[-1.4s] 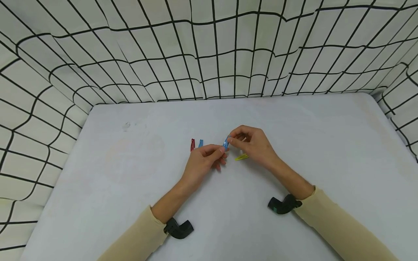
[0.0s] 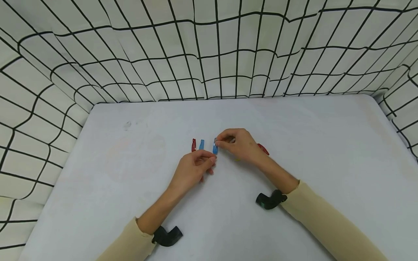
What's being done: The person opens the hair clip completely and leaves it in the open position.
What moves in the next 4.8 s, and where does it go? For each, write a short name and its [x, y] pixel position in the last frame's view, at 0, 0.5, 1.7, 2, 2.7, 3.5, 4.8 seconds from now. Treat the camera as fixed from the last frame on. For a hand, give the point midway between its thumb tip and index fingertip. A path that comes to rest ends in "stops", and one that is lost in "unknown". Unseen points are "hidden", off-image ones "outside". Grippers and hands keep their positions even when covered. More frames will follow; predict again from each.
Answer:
left hand: [208, 160] [205, 163] [206, 162] [211, 162] [221, 160] [224, 159] [227, 163]
right hand: [209, 143] [204, 144] [204, 142] [209, 140] [226, 146] [236, 153] [240, 161]

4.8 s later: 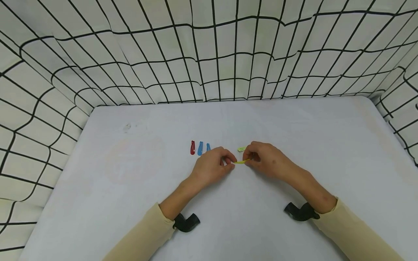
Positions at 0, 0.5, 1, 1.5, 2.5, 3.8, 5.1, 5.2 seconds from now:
yellow hair clip: [241, 162] [241, 163] [240, 157] [241, 150] [239, 150] [237, 148] [237, 153] [237, 154]
left hand: [226, 164] [225, 163] [226, 158] [226, 156] [228, 153] [226, 147] [226, 150] [227, 151]
right hand: [238, 163] [238, 163] [237, 157] [235, 153] [237, 153] [233, 155] stops

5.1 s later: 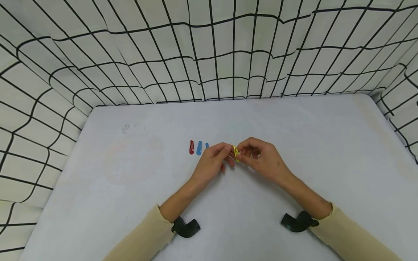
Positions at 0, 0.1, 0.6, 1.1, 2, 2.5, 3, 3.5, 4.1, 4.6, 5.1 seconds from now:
yellow hair clip: [236, 153] [236, 154] [236, 155] [233, 149] [223, 148] [215, 150] [213, 150] [214, 149] [213, 145] stops
left hand: [225, 150] [226, 151] [226, 155] [222, 160] [218, 163] [215, 166] [215, 168] [215, 168] [218, 165] [224, 159] [226, 156]
right hand: [229, 155] [229, 155] [229, 153] [228, 148] [219, 147] [211, 148] [209, 148] [209, 147] [222, 137] [233, 140] [238, 145]

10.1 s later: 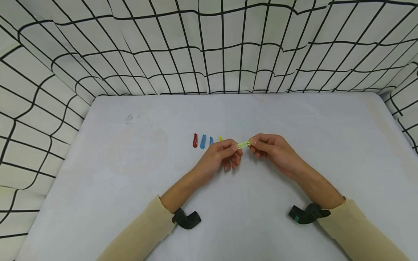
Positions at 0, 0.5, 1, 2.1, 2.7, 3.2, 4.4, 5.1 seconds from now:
light green hair clip: [244, 145] [243, 143] [244, 144] [239, 144] [234, 143] stops
left hand: [231, 152] [232, 150] [236, 153] [238, 164] [238, 168] [237, 169] [240, 166] [239, 165]
right hand: [242, 145] [243, 139] [240, 143] [233, 138] [228, 139] [227, 139] [254, 143] [258, 149]

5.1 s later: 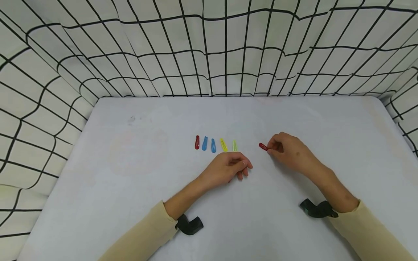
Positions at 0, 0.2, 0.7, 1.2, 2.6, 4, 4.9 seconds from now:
red hair clip: [265, 147] [264, 148] [258, 151] [252, 156] [253, 155] [253, 156] [254, 153]
right hand: [260, 151] [260, 152] [254, 156] [250, 159] [251, 155] [253, 157] [253, 148]

